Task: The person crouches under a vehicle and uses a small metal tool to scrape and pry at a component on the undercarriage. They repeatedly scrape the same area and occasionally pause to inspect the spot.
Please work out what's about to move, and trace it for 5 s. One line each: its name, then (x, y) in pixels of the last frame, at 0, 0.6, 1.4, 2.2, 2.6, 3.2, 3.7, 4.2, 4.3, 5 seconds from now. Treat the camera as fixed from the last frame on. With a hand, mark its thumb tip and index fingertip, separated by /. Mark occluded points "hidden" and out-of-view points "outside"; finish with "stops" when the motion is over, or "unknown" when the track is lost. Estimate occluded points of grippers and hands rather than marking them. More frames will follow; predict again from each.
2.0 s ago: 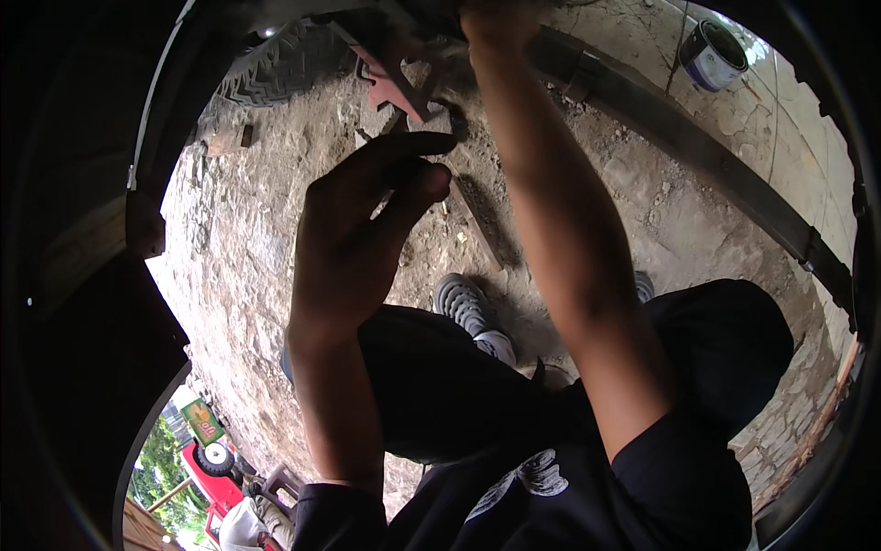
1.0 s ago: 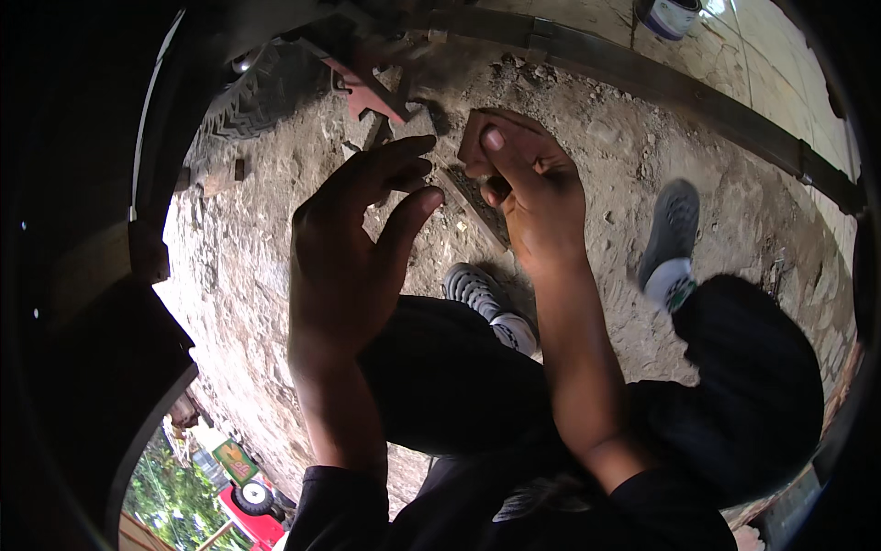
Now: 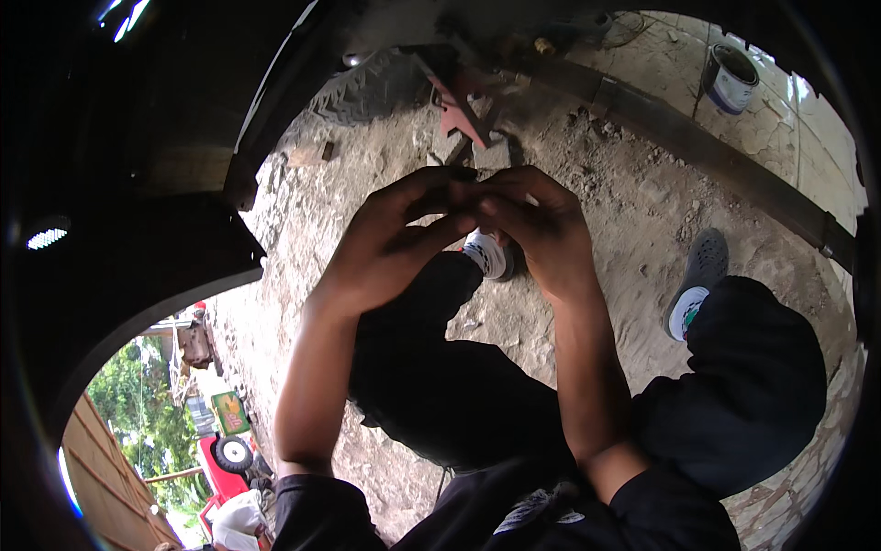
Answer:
reddish-brown piece of sandpaper: (480, 196) (509, 158) (503, 160) (510, 166) (513, 173) (517, 184) (507, 185) (510, 181) (507, 181) (510, 164)
left hand: (469, 224)/(474, 181) (499, 165)/(499, 145) (473, 165)/(484, 137) (481, 165)/(479, 119) (476, 171)/(480, 133) (488, 192)/(499, 154) (477, 183)/(480, 168) (497, 189)/(503, 173) (496, 187)/(501, 176) (495, 173)/(498, 159)
right hand: (484, 208)/(484, 190) (516, 146)/(513, 144) (522, 182)/(535, 137) (496, 208)/(515, 134) (501, 204)/(512, 140) (514, 203)/(515, 163) (509, 202)/(510, 174) (514, 194)/(506, 185) (511, 196)/(504, 183) (524, 179)/(519, 159)

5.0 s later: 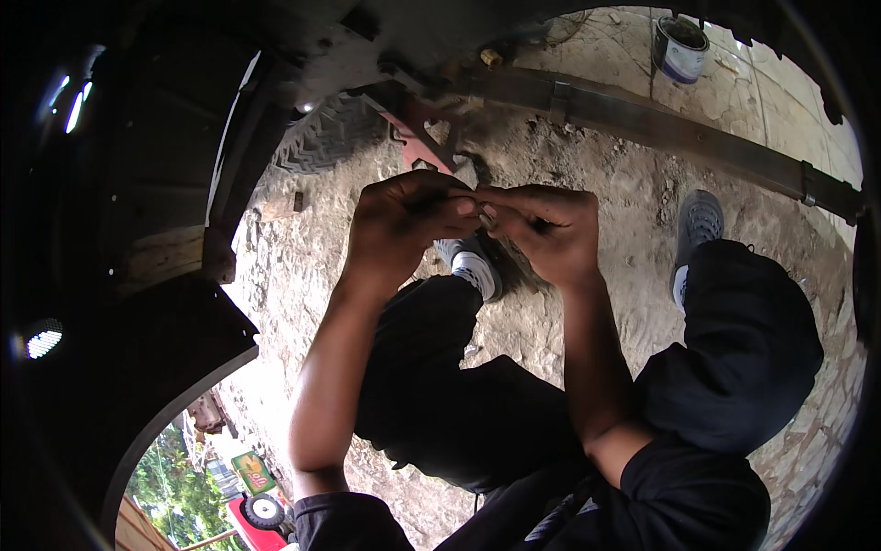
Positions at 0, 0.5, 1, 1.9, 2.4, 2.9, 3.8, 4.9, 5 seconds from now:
reddish-brown piece of sandpaper: (476, 198) (463, 200) (474, 198) (459, 193) (465, 184) (464, 176) (484, 186) (478, 229) (478, 229)
left hand: (463, 210)/(464, 194) (446, 203)/(455, 193) (471, 210)/(471, 192) (450, 193)/(457, 180) (457, 195)/(461, 170) (457, 186)/(459, 167) (468, 195)/(462, 160) (461, 213)/(466, 192) (461, 212)/(465, 192)
right hand: (493, 210)/(485, 191) (477, 216)/(476, 198) (489, 207)/(484, 194) (484, 201)/(474, 182) (473, 206)/(469, 193) (471, 202)/(479, 170) (474, 207)/(483, 164) (476, 237)/(466, 244) (476, 236)/(466, 244)

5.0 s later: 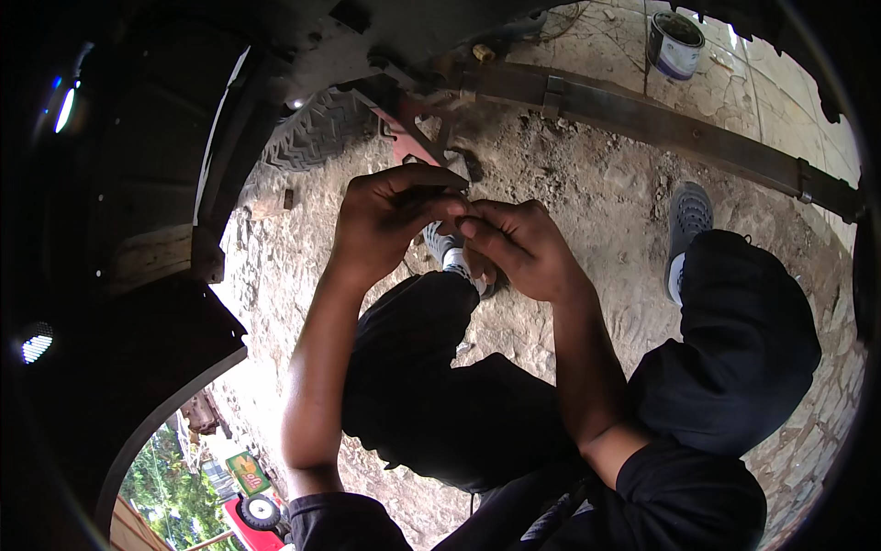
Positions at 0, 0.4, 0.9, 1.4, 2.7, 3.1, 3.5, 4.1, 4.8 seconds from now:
reddish-brown piece of sandpaper: (468, 220) (448, 209) (468, 214) (475, 197) (461, 67) hidden hidden hidden hidden
left hand: (450, 203)/(455, 183) (443, 194)/(445, 181) (455, 204)/(460, 186) (445, 194)/(449, 160) (458, 208)/(449, 178) (436, 214)/(435, 188) (442, 222)/(441, 201) (430, 228)/(435, 204) (440, 250)/(449, 211)
right hand: (466, 228)/(456, 236) (469, 207)/(469, 194) (485, 212)/(483, 194) (492, 203)/(497, 175) (476, 56)/(475, 51) (442, 64)/(441, 56) (439, 66)/(439, 60) (436, 64)/(434, 57) (460, 60)/(466, 64)

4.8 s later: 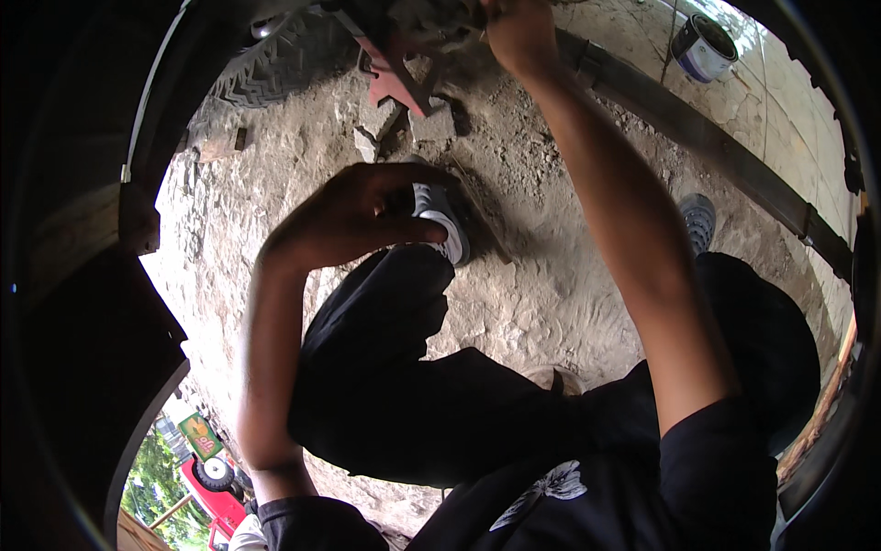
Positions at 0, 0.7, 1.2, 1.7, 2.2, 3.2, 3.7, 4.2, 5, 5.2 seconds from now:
reddish-brown piece of sandpaper: hidden (457, 83) (435, 191) (426, 174) (417, 135) (423, 109) (472, 82) (449, 87) (478, 114) (484, 102)
left hand: (440, 237)/(451, 184) (443, 184)/(441, 144) (422, 178)/(426, 148) (404, 212)/(405, 176) (373, 187)/(394, 159) (371, 74)/(386, 65) (432, 85)/(425, 57) (410, 94)/(407, 40) (473, 133)/(456, 69) (476, 130)/(457, 64)
right hand: (484, 2)/(487, 9) (474, 84)/(457, 86) (452, 203)/(436, 186) (449, 190)/(442, 135) (433, 233)/(443, 163) (446, 127)/(444, 53) (472, 143)/(463, 52) (474, 154)/(451, 71) (477, 164)/(474, 81) (484, 157)/(484, 77)

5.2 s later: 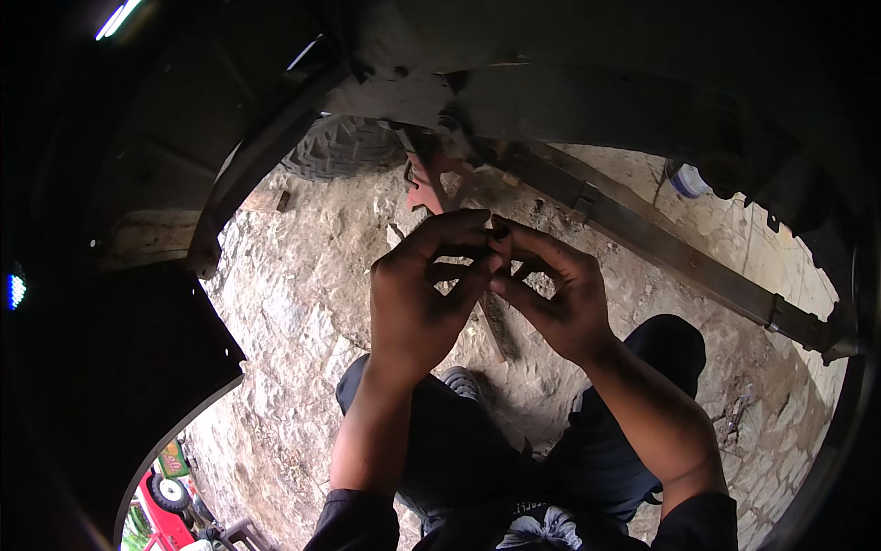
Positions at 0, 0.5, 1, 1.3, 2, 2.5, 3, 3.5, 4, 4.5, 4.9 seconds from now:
reddish-brown piece of sandpaper: (498, 248) (501, 267) (498, 270) (500, 273) (497, 274) (502, 269) (520, 279) (540, 234) (537, 242) (526, 232) (513, 242)
left hand: (491, 266)/(486, 224) (495, 260)/(486, 227) (484, 263)/(483, 236) (483, 260)/(479, 244) (477, 259)/(479, 243) (484, 252)/(482, 239) (514, 264)/(522, 233) (533, 277)/(525, 252) (528, 277)/(525, 254) (513, 264)/(496, 246) (502, 274)/(492, 260)
right hand: (493, 282)/(501, 230) (507, 269)/(504, 239) (512, 261)/(503, 243) (513, 263)/(500, 247) (514, 253)/(504, 238) (518, 250)/(504, 237) (533, 244)/(519, 229) (544, 225)/(541, 220) (547, 220)/(541, 216) (534, 221)/(543, 216) (521, 228)/(527, 224)

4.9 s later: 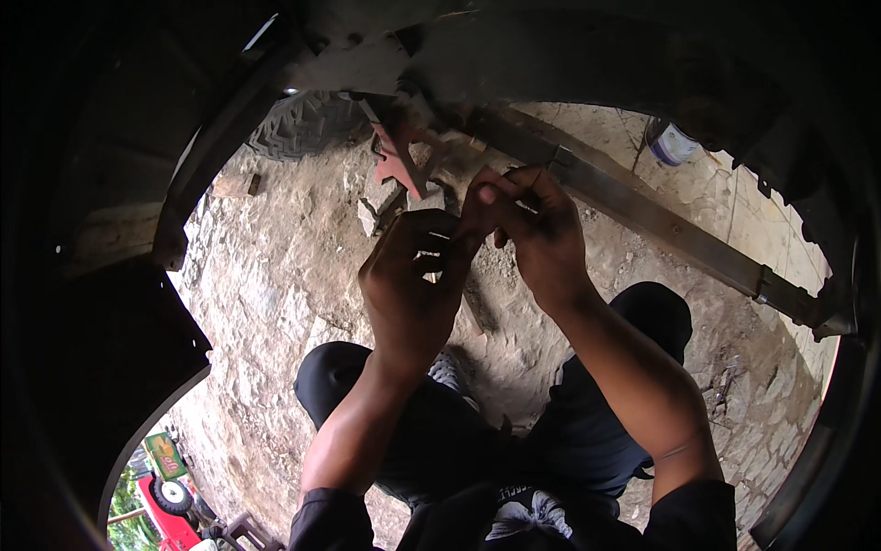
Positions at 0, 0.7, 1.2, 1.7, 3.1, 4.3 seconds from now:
reddish-brown piece of sandpaper: (479, 207) (486, 204) (475, 121) (466, 118) hidden hidden
left hand: (467, 242)/(456, 227) (486, 250)/(486, 227) (444, 186)/(430, 173) (448, 192)/(439, 184) (422, 139)/(432, 138) (427, 136)/(435, 128)
right hand: (487, 192)/(494, 187) (501, 192)/(487, 191) (485, 107)/(490, 106) (470, 112)/(465, 102) (480, 122)/(475, 109) (470, 107)/(468, 115)

